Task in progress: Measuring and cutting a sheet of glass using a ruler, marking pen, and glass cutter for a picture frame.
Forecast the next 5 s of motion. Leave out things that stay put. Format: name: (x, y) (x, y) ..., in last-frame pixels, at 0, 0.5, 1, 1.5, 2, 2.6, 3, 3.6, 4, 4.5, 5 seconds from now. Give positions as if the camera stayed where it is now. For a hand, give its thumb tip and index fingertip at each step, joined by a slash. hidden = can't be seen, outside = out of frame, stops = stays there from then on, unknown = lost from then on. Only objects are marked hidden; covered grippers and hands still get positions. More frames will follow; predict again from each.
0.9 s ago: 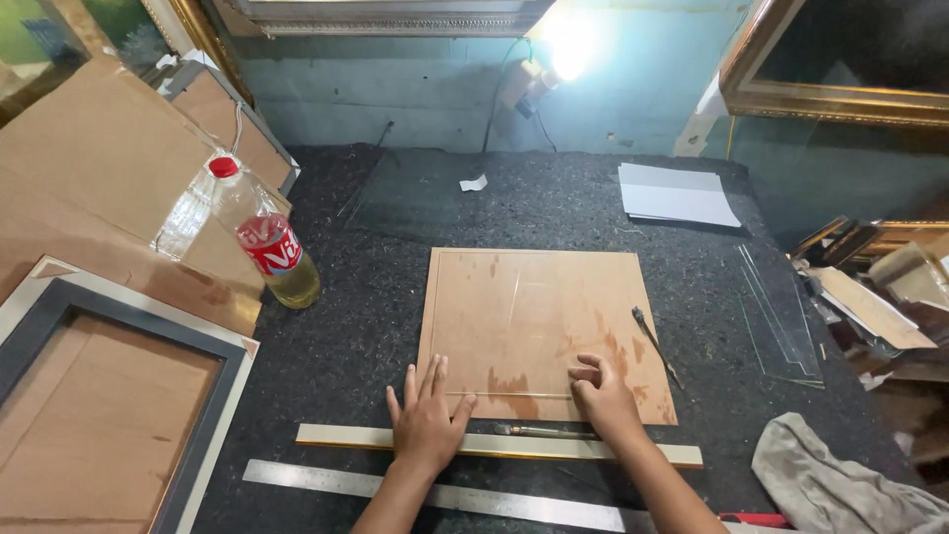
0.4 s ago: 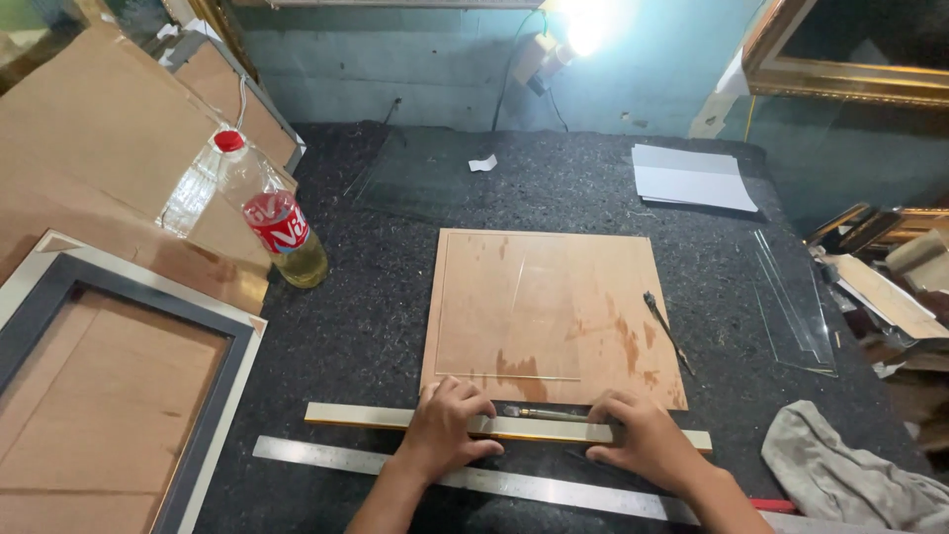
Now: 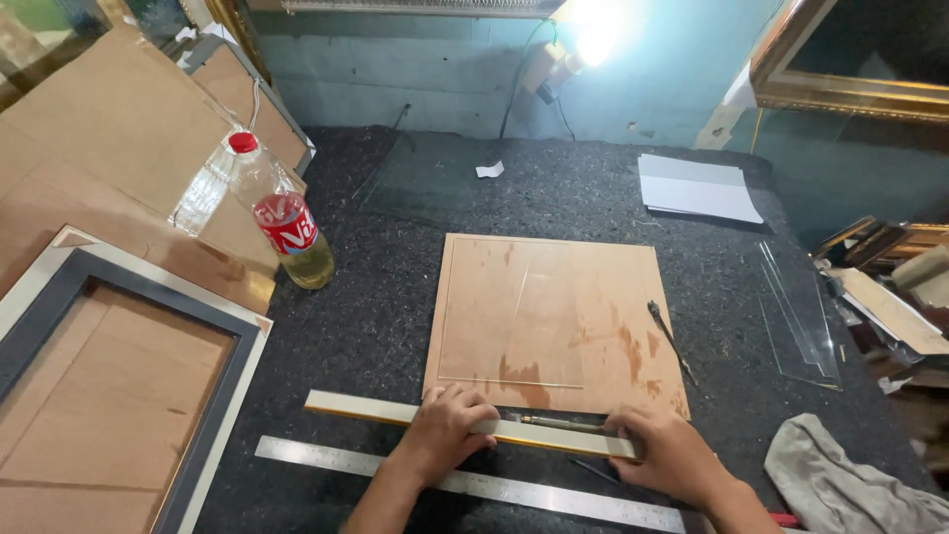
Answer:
cream wooden straightedge with gold edge: (501, 430) (564, 313) (561, 308) (546, 308) (522, 310) (537, 301) (548, 296) (550, 297) (552, 299) (531, 300) (504, 300)
brass-handled glass cutter: (559, 423) (559, 423) (528, 422) (518, 400) (536, 375) (627, 345) stops
clear glass sheet: (515, 310) (515, 310) (515, 310) (515, 310) (515, 310) (517, 302) (513, 298) (512, 300) (513, 300) (497, 300) (461, 298)
left hand: (490, 441)/(492, 419) (527, 374)/(529, 357) (515, 418)/(515, 413) (495, 389)/(503, 382) (528, 375)/(537, 365) (547, 324)/(529, 276) (555, 318)/(544, 274) (557, 320)/(547, 275) (558, 320)/(549, 273) (538, 320)/(530, 274) (509, 319)/(503, 272)
right hand: (619, 461)/(608, 435) (578, 394)/(588, 384) (554, 380)/(582, 364) (549, 381)/(563, 351) (536, 378)/(527, 378) (562, 388)/(581, 369) (538, 407)/(560, 371) (539, 407)/(561, 373) (537, 405)/(560, 373) (551, 374)/(559, 354) (518, 376)/(527, 352)

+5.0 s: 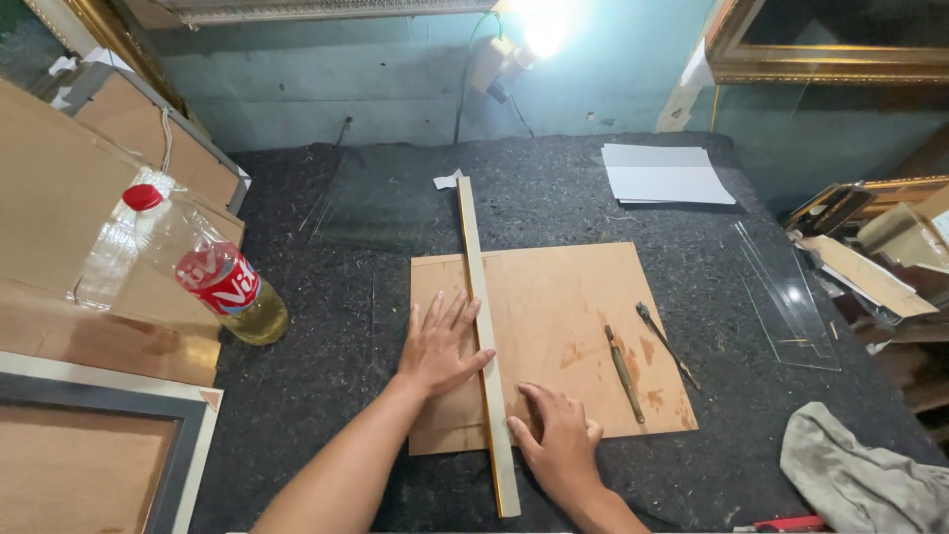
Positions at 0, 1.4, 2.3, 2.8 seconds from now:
right hand: (513, 419)/(518, 387) (499, 389)/(515, 352) (501, 402)/(511, 367) (514, 410)/(521, 394)

